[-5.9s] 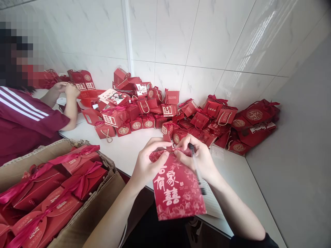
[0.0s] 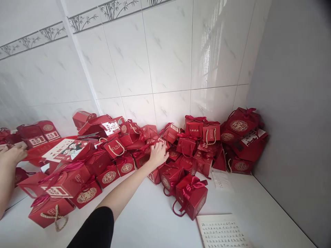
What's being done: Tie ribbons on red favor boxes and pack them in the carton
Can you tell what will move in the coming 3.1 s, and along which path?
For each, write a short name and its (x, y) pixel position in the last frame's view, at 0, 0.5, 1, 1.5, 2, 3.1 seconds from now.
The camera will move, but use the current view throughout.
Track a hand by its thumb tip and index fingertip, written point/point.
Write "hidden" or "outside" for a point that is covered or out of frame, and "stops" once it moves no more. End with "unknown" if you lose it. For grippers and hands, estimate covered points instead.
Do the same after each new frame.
red favor bag with cartoon bride and groom: (157, 143) (151, 143) (148, 178) outside outside outside
left hand: (166, 152)/(164, 147) (161, 136)/(160, 136) (147, 149)/(145, 154) (123, 246)/(125, 230) outside/(132, 244) outside/(133, 234)

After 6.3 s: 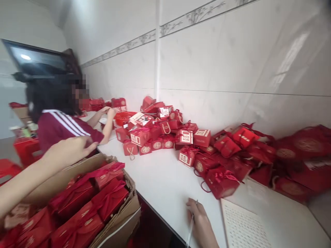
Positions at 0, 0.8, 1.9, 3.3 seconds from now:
black and clear pen: (191, 225) outside outside outside
left hand: (108, 142)/(104, 144) (231, 223)/(234, 218) (231, 226)/(234, 218) (230, 226)/(234, 221)
right hand: (192, 211)/(185, 205) outside (244, 238)/outside outside

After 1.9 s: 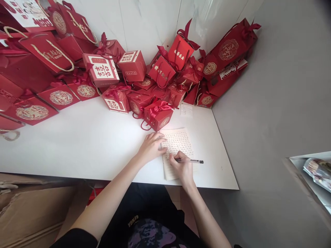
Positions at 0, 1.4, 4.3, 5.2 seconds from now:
black and clear pen: (190, 161) (199, 165) hidden (224, 212)
red favor bag with white picture and window: hidden hidden (70, 42) (52, 229)
left hand: (165, 148)/(167, 142) (164, 149)/(167, 144) (125, 139)/(126, 140) unknown
right hand: (171, 154)/(178, 163) (190, 151)/(190, 152) (76, 27)/(74, 32) (99, 180)/(114, 175)

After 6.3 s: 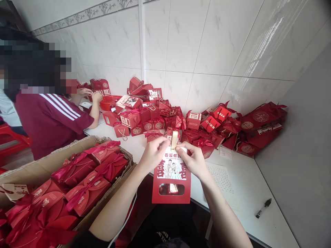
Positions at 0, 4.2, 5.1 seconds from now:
black and clear pen: (263, 208) (265, 210) (239, 206)
right hand: (178, 148)/(175, 150) (258, 193)/(268, 195) (218, 177)/(221, 187)

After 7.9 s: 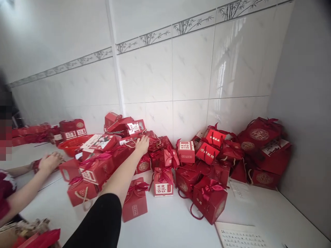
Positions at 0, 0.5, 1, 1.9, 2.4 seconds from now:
red floral favor bag with gold tab: (148, 143) (152, 142) (162, 224) hidden hidden
left hand: (145, 148)/(150, 139) (151, 143)/(150, 136) (151, 233)/(152, 200) outside outside

